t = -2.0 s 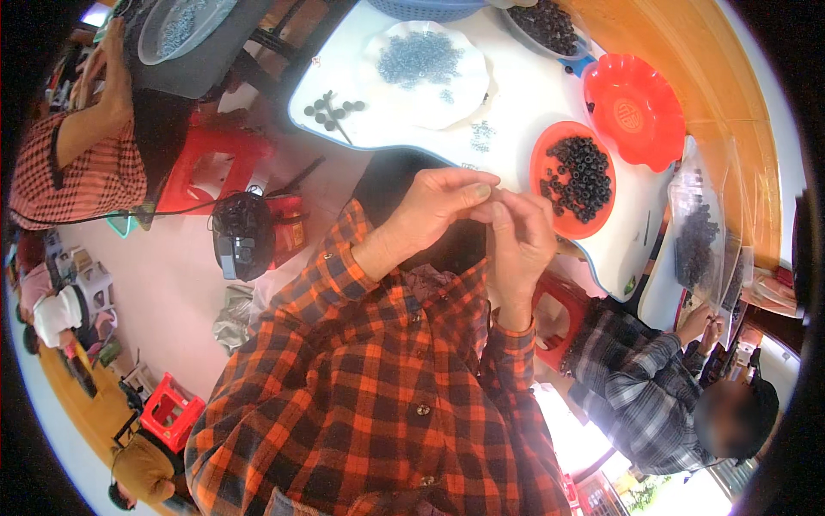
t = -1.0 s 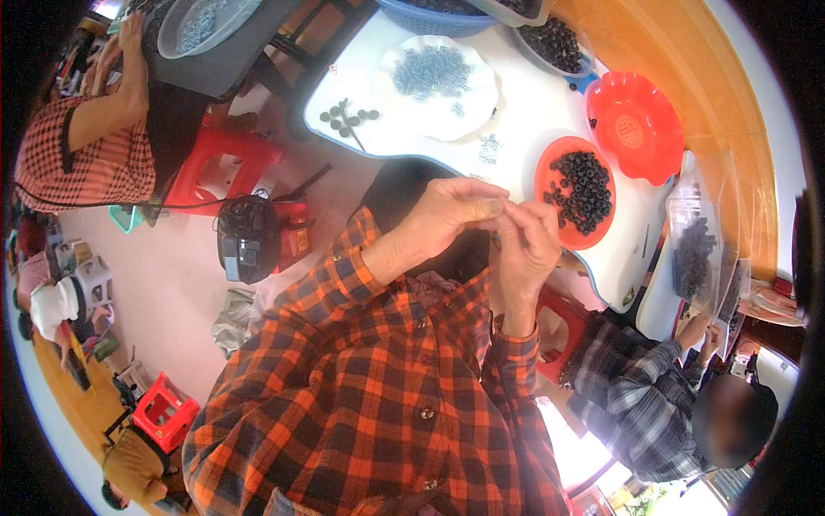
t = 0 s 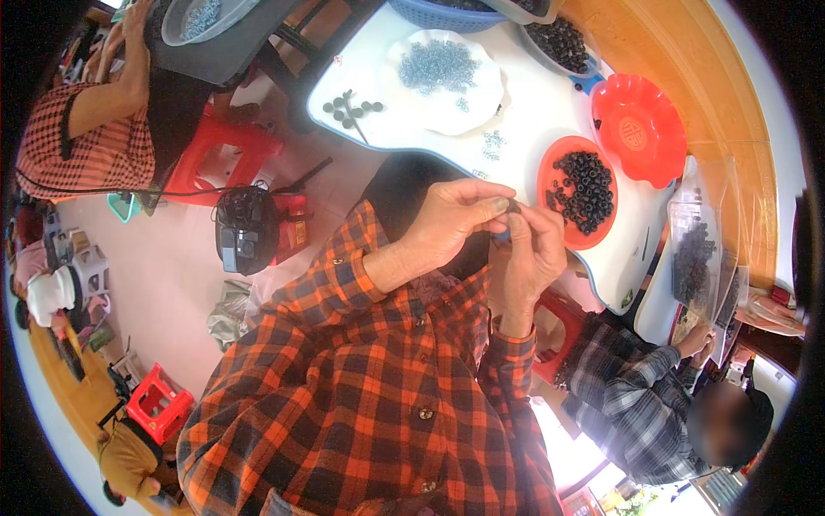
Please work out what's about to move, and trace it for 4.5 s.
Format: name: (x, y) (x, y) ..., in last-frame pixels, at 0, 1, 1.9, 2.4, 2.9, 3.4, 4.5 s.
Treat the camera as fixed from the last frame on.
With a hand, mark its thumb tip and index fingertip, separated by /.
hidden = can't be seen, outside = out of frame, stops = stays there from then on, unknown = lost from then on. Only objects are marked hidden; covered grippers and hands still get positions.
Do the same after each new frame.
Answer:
left hand: (500, 203)/(510, 193) (497, 198)/(511, 190) (498, 201)/(510, 191) (494, 202)/(501, 192) (484, 193)/(496, 185) (486, 199)/(491, 197) outside
right hand: (511, 215)/(520, 210) (521, 215)/(524, 210) (511, 209)/(519, 207) (499, 210)/(506, 205) (492, 213)/(498, 203) (495, 212)/(500, 198) (493, 212)/(497, 206)

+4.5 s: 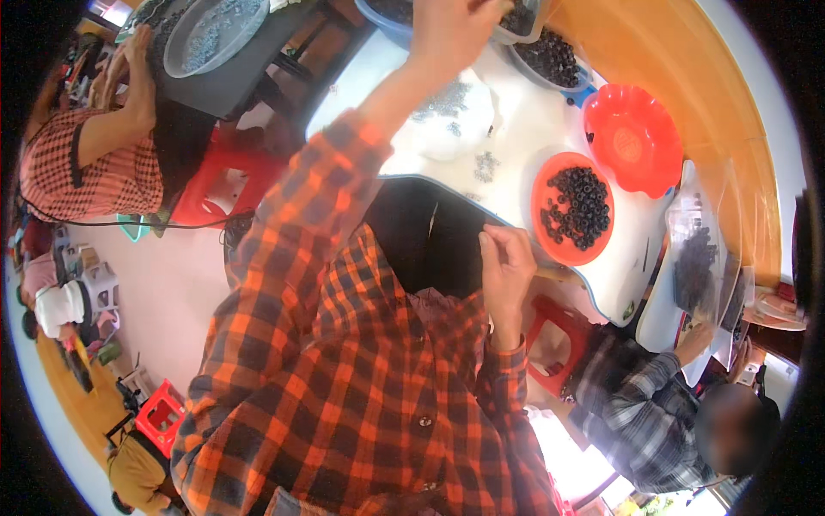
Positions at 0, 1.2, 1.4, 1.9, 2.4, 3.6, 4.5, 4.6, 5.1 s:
left hand: (507, 3)/(497, 8) (461, 201)/(470, 193) (461, 201)/(469, 194) (524, 220)/(531, 215) (559, 234)/(559, 230) (514, 217)/(529, 216) (497, 235)/(508, 235) (497, 236)/(508, 238) (492, 239)/(503, 239)
right hand: (488, 234)/(491, 228) (483, 204)/(487, 202) (486, 211)/(493, 207) (525, 263)/(528, 259) (556, 277)/(557, 273) (537, 255)/(536, 252) (508, 250)/(513, 251) (507, 250)/(512, 251) (499, 250)/(504, 252)

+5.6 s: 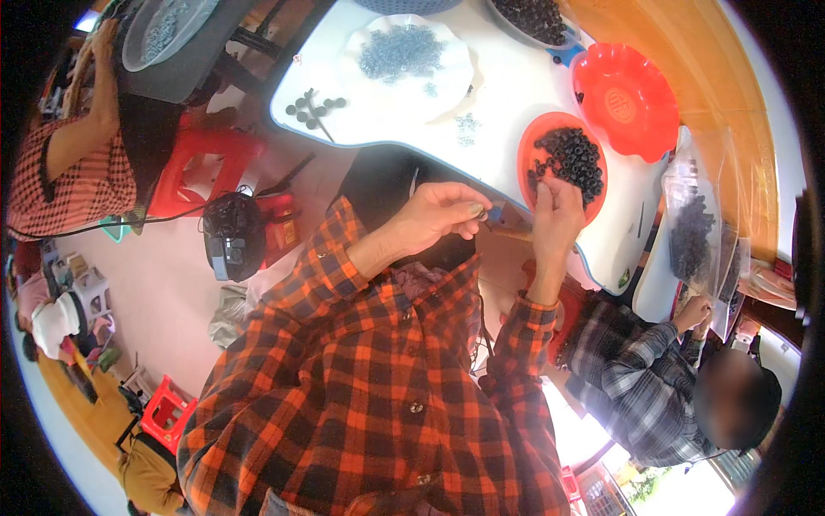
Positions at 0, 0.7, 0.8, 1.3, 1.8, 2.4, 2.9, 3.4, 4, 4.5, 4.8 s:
left hand: (475, 204)/(487, 205) (473, 199)/(486, 198) (472, 196)/(485, 195) (481, 186)/(498, 181) (477, 186)/(496, 181) (469, 176)/(490, 176) (473, 182)/(490, 177) (473, 185)/(488, 181) (473, 183)/(488, 182) (474, 187)/(485, 182) (477, 195)/(483, 183)
right hand: (544, 185)/(545, 182) (543, 159)/(547, 155) (541, 166)/(540, 161) (504, 198)/(509, 183) (501, 196)/(506, 182) (491, 199)/(497, 190) (491, 198)/(498, 190) (493, 200)/(498, 191) (488, 200)/(494, 192) (485, 201)/(490, 194) (480, 203)/(482, 197)

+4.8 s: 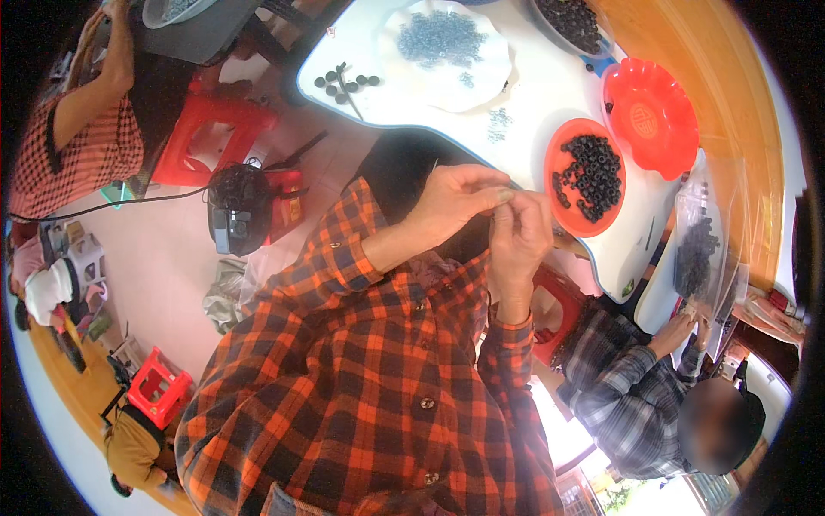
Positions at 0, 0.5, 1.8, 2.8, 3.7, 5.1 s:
small black plastic part: hidden hidden (494, 191) (495, 231) hidden (506, 189)
left hand: (503, 190)/(508, 179) (480, 166)/(496, 164) (481, 184)/(505, 174) (484, 224)/(508, 214) (479, 213)/(497, 208) (491, 180)/(513, 177)
right hand: (504, 199)/(507, 194) (503, 204)/(511, 191) (501, 213)/(511, 198) (496, 242)/(513, 224) (489, 237)/(500, 221) (527, 204)/(531, 194)

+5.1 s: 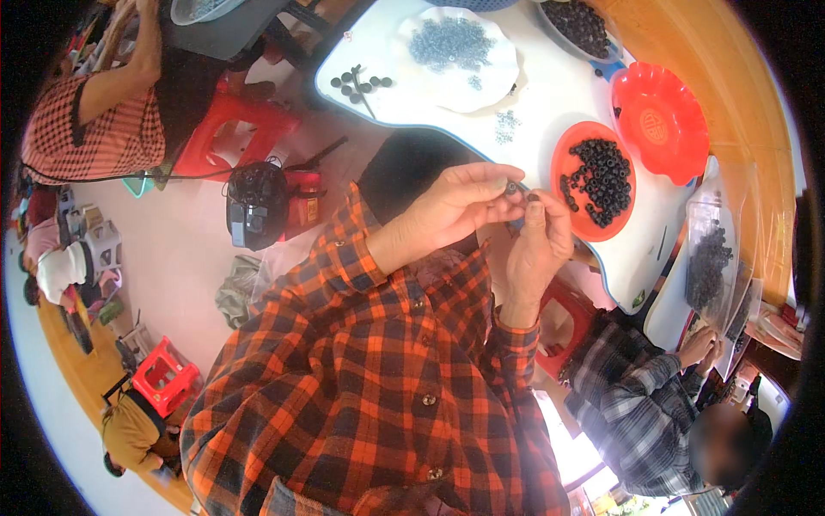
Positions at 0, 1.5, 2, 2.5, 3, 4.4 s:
left hand: (497, 178)/(519, 177) (503, 189)/(517, 182) (503, 192)/(513, 181) (496, 186)/(504, 176) (489, 186)/(499, 180) (494, 192)/(503, 184)
right hand: (533, 204)/(537, 194) (519, 200)/(526, 195) (509, 198)/(517, 193) (504, 202)/(509, 189) (506, 206)/(511, 193) (535, 190)/(524, 181)

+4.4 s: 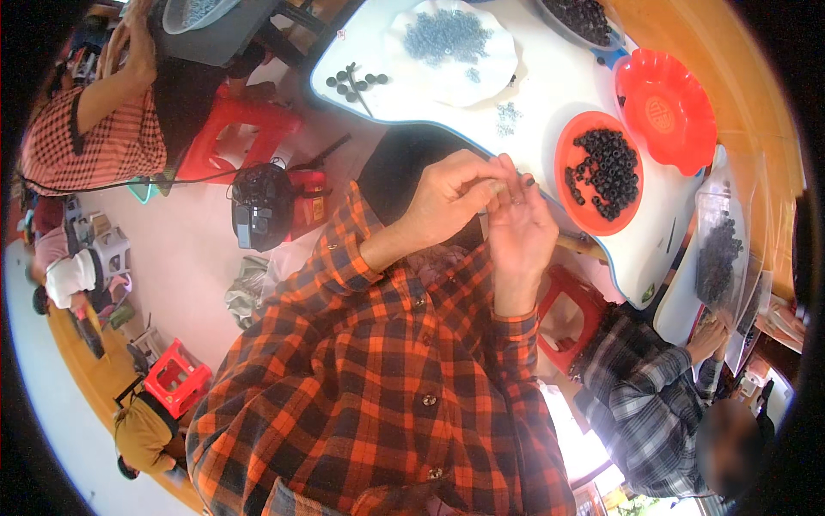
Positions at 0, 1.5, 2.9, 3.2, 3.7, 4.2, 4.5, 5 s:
small black plastic ring: (528, 179) (523, 182) (517, 190) (533, 189) (529, 190) (526, 191) stops
left hand: (496, 188)/(504, 178) (504, 213)/(509, 199) (498, 191)/(509, 198) (493, 186)/(517, 180) stops
right hand: (538, 184)/(526, 175) (529, 184)/(516, 163) (515, 195)/(521, 191) (529, 194)/(537, 187) (524, 195)/(532, 188) (520, 196)/(527, 187) (524, 199)/(530, 188) (522, 204)/(527, 193)

